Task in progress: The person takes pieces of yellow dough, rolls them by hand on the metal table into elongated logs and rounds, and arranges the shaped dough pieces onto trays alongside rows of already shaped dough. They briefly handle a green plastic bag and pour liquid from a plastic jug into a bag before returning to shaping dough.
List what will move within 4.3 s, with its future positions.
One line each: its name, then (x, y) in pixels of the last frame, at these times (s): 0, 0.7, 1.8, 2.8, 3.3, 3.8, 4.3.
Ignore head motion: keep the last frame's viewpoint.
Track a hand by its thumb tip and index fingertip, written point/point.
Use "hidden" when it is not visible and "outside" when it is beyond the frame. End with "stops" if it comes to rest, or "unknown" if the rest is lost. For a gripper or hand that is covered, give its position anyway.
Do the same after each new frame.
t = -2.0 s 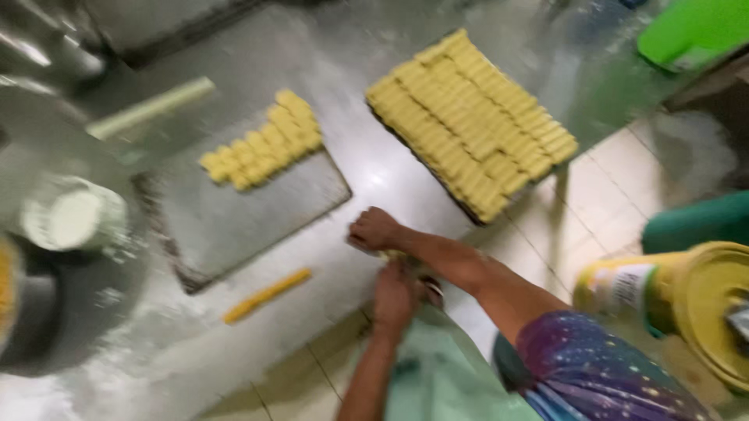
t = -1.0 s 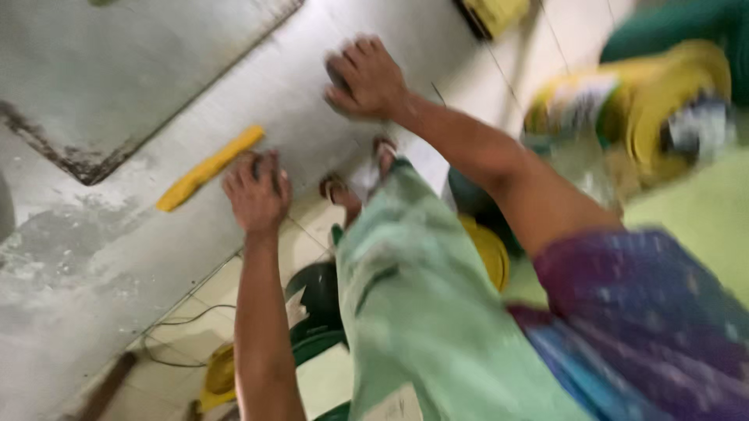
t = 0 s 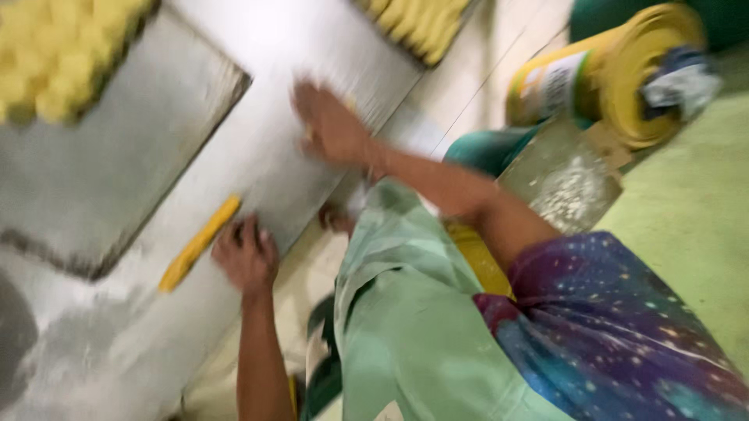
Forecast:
yellow dough piece: (328, 123) outside hidden hidden hidden hidden hidden
yellow dough piece: hidden hidden hidden (168, 170) (303, 135) (322, 134) (300, 133)
left hand: (266, 231)/(253, 216) (251, 236)/(241, 241) (288, 254)/(276, 256) (177, 153)/(150, 165) (319, 166)/(311, 145) (379, 175)/(346, 150) (330, 183)/(312, 161)
right hand: (299, 136)/(294, 94) outside unknown

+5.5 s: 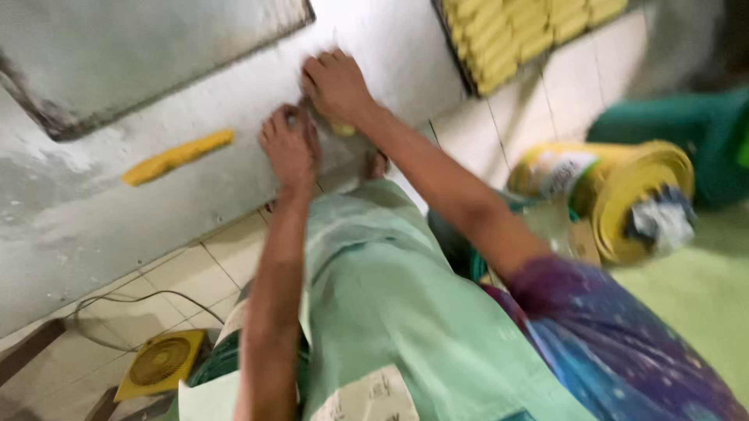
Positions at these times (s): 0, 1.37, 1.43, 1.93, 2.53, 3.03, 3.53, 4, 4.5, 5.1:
yellow dough piece: (341, 125) hidden hidden hidden (327, 102) (496, 18) hidden hidden hidden hidden
yellow dough piece: hidden hidden hidden hidden hidden hidden hidden (191, 51) (294, 99) (291, 102)
left hand: (307, 128)/(300, 108) (264, 180)/(255, 161) (263, 181)/(254, 161) (251, 172)/(244, 150) (240, 184)/(235, 165) (231, 179)/(215, 169) (152, 55)/(124, 26) (207, 56)/(183, 38) (300, 133)/(297, 113) (355, 171)/(336, 138)
right hand: (316, 74)/(318, 68) (310, 101)/(326, 85) (309, 103)/(326, 89) (327, 149)/(335, 123) (317, 97)/(331, 60) (500, 30)/(506, 8) (457, 36)/(454, 17) (350, 103)/(347, 82) (307, 122)/(303, 103) (243, 91)/(251, 89)

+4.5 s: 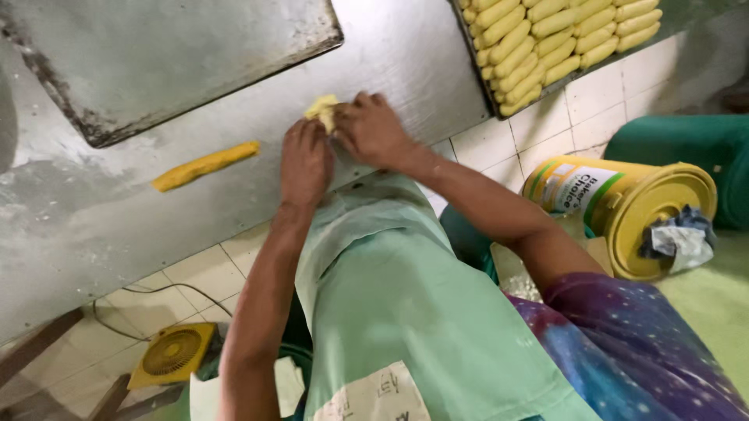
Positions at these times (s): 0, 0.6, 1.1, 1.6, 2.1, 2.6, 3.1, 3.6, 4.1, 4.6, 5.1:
yellow dough piece: (323, 111) (321, 114) (318, 117) (332, 121) (330, 137) (311, 118) (328, 133) (345, 140) (361, 148) (437, 105) (511, 64)
left hand: (327, 144)/(326, 125) (378, 182)/(361, 148) (301, 188)/(296, 160) (298, 188)/(298, 164) (305, 140)/(295, 121) (333, 149)/(329, 134) (294, 193)/(291, 168) (294, 193)/(289, 170) (285, 189)/(284, 169) (268, 194)/(266, 177) (252, 187)/(242, 179)
right hand: (334, 133)/(332, 115) (274, 102)/(282, 100) (302, 100)/(314, 91) (307, 86)/(309, 76) (302, 87)/(305, 81) (290, 92)/(315, 103) (286, 82)/(284, 69) (310, 118)/(322, 98) (350, 162)/(362, 135) (331, 75)/(358, 41) (516, 73)/(518, 51)

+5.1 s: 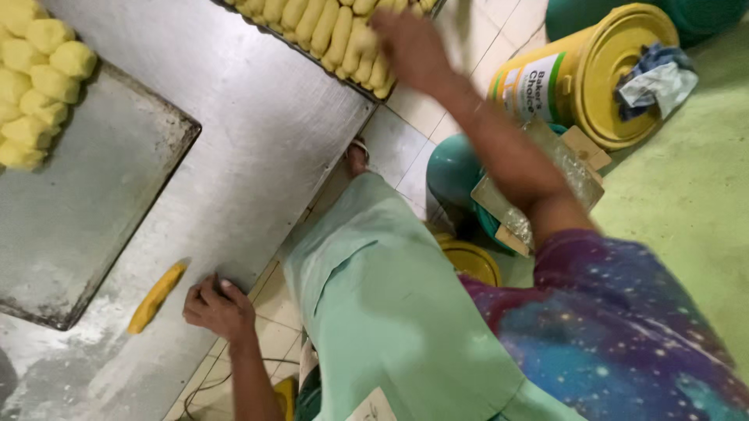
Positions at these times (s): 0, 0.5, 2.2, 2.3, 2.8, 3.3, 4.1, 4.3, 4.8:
yellow dough piece: hidden hidden (242, 211) (232, 198) (231, 212) (241, 214) (226, 209) (221, 209) (246, 224)
left hand: (222, 279)/(212, 276) (95, 255)/(71, 251) (317, 228)/(282, 206) (316, 226)/(301, 210) (238, 268)/(211, 254) (228, 272)/(212, 257) (242, 224)/(223, 211) (255, 222)/(246, 216) (266, 267)/(246, 244)
right hand: (382, 43)/(370, 21) (399, 30)/(388, 17) (188, 206)/(158, 188) (188, 248)/(169, 238) (218, 206)/(220, 190) (206, 196)/(213, 189) (245, 212)/(237, 207) (211, 209)/(232, 203) (180, 202)/(171, 194)

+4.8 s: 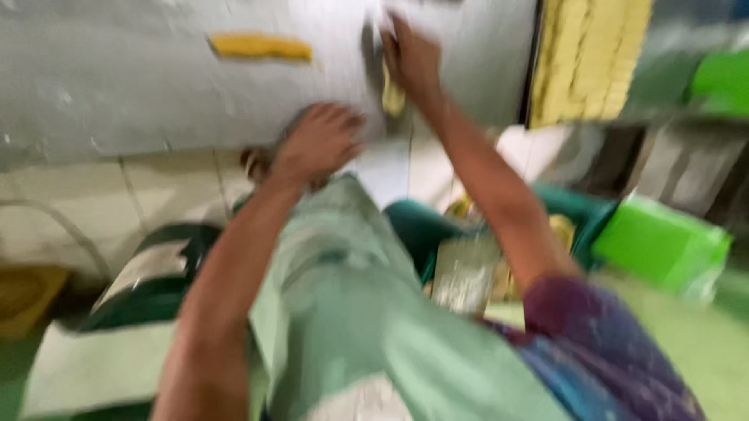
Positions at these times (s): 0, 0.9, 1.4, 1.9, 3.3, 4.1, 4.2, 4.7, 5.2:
yellow dough piece: (392, 94) hidden hidden (458, 94) hidden hidden hidden hidden hidden
yellow dough piece: hidden hidden hidden hidden (352, 75) (363, 87) (372, 64) (345, 66) (371, 83)
left hand: (362, 139)/(369, 105) (285, 130)/(291, 98) (256, 127)/(260, 103) (237, 113)/(232, 88) (363, 97)/(344, 72) (381, 157)/(370, 118) (378, 153)/(371, 109) (276, 117)/(282, 85) (271, 116)/(269, 83)
right hand: (370, 16)/(377, 2) (352, 114)/(365, 94) (392, 9)/outside (447, 113)/(464, 100) (390, 107)/(390, 88) (327, 24)/outside (301, 38)/(305, 18) (344, 46)/(359, 37) (355, 19)/(365, 21)

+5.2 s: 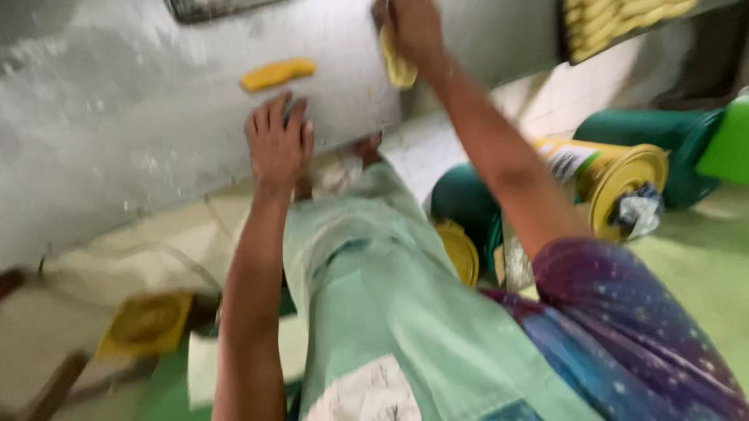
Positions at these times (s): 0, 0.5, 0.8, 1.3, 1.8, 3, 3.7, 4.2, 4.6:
yellow dough piece: (398, 63) (381, 81) (361, 58) (388, 67) (398, 64) hidden hidden hidden hidden
left hand: (314, 123)/(306, 94) (348, 87)/(344, 59) (369, 76)/(362, 57) (411, 119)/(410, 86) (288, 112)/(278, 89) (252, 115)/(241, 104) (241, 105)/(205, 98) (230, 98)/(217, 83) outside
right hand: (367, 7)/(378, 6) outside/(359, 5) (397, 59)/(392, 54) (336, 10)/(358, 20) (369, 20)/(378, 11) outside outside unknown

